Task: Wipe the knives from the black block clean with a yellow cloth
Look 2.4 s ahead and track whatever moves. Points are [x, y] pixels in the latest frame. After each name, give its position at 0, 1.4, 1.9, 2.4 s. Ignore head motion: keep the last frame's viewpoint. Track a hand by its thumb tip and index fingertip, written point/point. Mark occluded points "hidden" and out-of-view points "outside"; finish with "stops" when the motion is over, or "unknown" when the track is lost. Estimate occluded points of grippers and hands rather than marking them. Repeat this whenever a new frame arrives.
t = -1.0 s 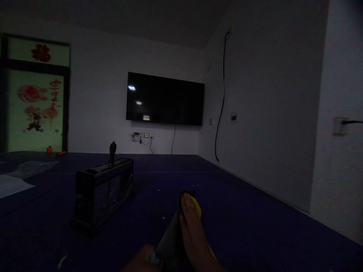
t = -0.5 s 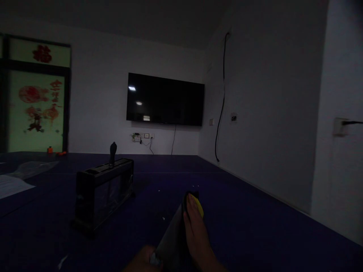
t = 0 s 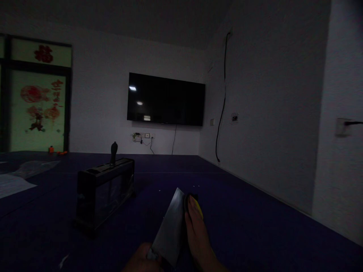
steel cleaver: [170, 231] [155, 212] [135, 150] [116, 126]
yellow cloth: [196, 209] [190, 237] stops
left hand: outside/[155, 266] [162, 250]/[150, 256] [126, 169]/[118, 170] [110, 113]/[84, 112]
right hand: [187, 215]/[188, 199] [163, 263]/outside [163, 268]/[169, 269] outside

